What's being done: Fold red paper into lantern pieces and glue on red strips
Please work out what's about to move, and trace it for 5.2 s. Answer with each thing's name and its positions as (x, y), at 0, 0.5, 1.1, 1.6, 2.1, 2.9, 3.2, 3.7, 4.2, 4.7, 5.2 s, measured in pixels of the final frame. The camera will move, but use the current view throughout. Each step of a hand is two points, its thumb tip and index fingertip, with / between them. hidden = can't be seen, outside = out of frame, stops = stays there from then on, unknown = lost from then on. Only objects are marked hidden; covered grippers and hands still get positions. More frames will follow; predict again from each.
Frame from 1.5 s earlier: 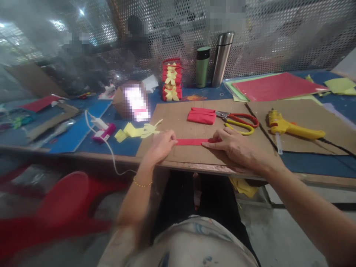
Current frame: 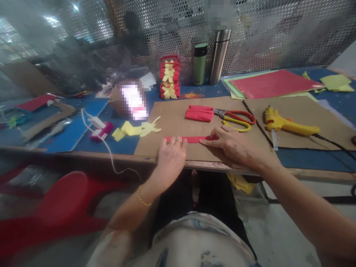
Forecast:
left hand: (180, 148)/(183, 141) (182, 147)/(194, 140) (182, 146)/(198, 139) (184, 147)/(199, 139) (180, 147)/(191, 138) (179, 146)/(182, 141) (172, 144)/(173, 143) (175, 143)/(174, 144) (182, 142)/(181, 144) (182, 141)/(183, 143) (185, 139)/(186, 143)
right hand: (211, 145)/(198, 143) (210, 145)/(198, 142) (223, 151)/(218, 147) (213, 145)/(203, 140) (202, 154)/(200, 149) (199, 155)/(199, 148) (199, 154)/(199, 149) (200, 154)/(199, 150) (211, 143)/(209, 147) (215, 146)/(213, 149) (211, 141)/(214, 146)

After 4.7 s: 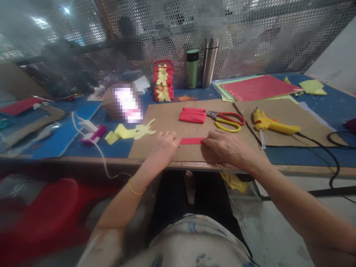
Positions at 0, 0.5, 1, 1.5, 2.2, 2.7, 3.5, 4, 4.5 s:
left hand: (177, 143)/(177, 144) (179, 141)/(180, 144) (183, 136)/(182, 140) (183, 135)/(183, 138) (182, 137)/(183, 138) (183, 137)/(183, 138) (175, 137)/(177, 138) (171, 137)/(171, 139) (162, 137)/(163, 139)
right hand: (209, 146)/(207, 149) (204, 142)/(208, 147) (204, 134)/(205, 140) (204, 134)/(203, 138) (209, 135)/(207, 137) (204, 142)/(193, 141) (200, 144)/(199, 146) (201, 145)/(198, 145) (202, 146)/(199, 146)

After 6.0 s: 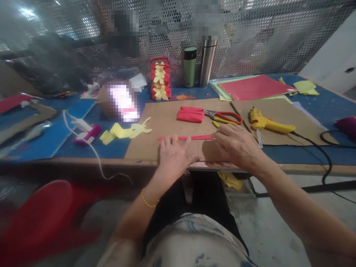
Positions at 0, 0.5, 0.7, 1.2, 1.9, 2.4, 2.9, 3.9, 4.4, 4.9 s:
long red paper strip: (185, 138) (192, 137) (193, 137) (195, 116) (185, 127) (185, 129) (184, 130) (180, 136) stops
left hand: (200, 156)/(188, 137) (191, 142)/(185, 139) (189, 138)/(186, 138) (193, 120)/(191, 125) (196, 116)/(195, 126) (197, 120)/(196, 128) (198, 121)/(197, 128) (198, 125)/(197, 131) (198, 126)/(197, 130) (201, 123)/(198, 129)
right hand: (217, 141)/(216, 143) (209, 139)/(210, 141) (208, 135)/(208, 139) (210, 94)/(202, 115) (196, 119)/(200, 124) (197, 120)/(203, 126) (198, 116)/(203, 126) (197, 113)/(206, 126) (195, 114)/(201, 126) (196, 115)/(203, 125)

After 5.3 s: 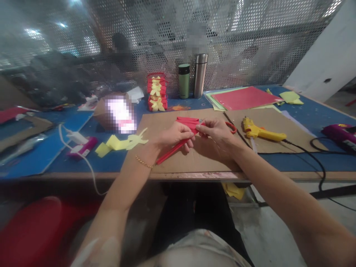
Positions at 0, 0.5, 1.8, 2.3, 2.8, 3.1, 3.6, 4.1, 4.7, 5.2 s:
long red paper strip: (179, 146) (184, 138) (188, 131) (189, 129) (192, 126) (194, 125) (196, 115) (196, 114) (197, 117) (197, 117)
left hand: (196, 137)/(193, 142) (196, 134)/(194, 139) (192, 134)/(188, 140) (190, 135)/(185, 141) (186, 135)/(183, 140) (187, 134)/(183, 138) (181, 120)/(183, 118) (176, 117)/(177, 116) (181, 121)/(182, 120) (180, 122)/(180, 123)
right hand: (191, 127)/(201, 134) (196, 121)/(205, 128) (203, 117)/(211, 123) (205, 115)/(213, 121) (207, 112)/(217, 119) (209, 112)/(219, 118) (216, 105)/(225, 115) stops

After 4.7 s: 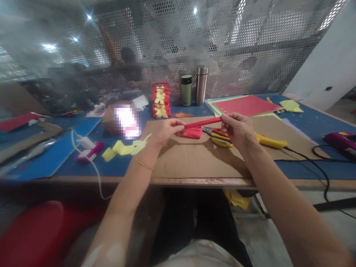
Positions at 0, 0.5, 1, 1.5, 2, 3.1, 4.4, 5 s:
long red paper strip: (199, 124) (200, 124) (201, 125) (201, 127) (204, 126) (191, 139) (189, 144) (191, 153)
left hand: (184, 128)/(185, 127) (183, 128)/(183, 130) (187, 130)/(187, 130) (190, 132)/(187, 137) (189, 132)/(185, 137) (200, 142)/(195, 145) (197, 147)/(195, 153) (191, 159)/(190, 152)
right hand: (217, 115)/(227, 123) (217, 115)/(227, 122) (217, 116)/(227, 122) (215, 117)/(226, 124) (220, 116)/(233, 120) (204, 124)/(213, 131) (197, 139)/(202, 145) (203, 149)/(205, 150)

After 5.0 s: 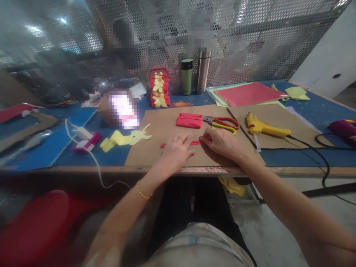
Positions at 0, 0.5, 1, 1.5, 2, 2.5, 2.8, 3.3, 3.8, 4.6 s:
long red paper strip: (190, 143) (192, 143) (191, 143) (183, 148) (191, 143) stops
left hand: (191, 149)/(190, 141) (198, 156)/(192, 140) (196, 158)/(188, 142) (183, 159)/(169, 144) (206, 158)/(194, 144) (195, 154)/(195, 143) (197, 154)/(196, 143) (191, 157)/(189, 145) (192, 147)/(189, 142) (189, 142)/(190, 144)
right hand: (203, 138)/(205, 139) (197, 157)/(193, 145) (206, 155)/(203, 144) (207, 156)/(203, 145) (207, 153)/(207, 139) (205, 153)/(201, 138) (211, 151)/(213, 138) (201, 158)/(196, 146) (200, 155)/(195, 145) (260, 130)/(257, 123)

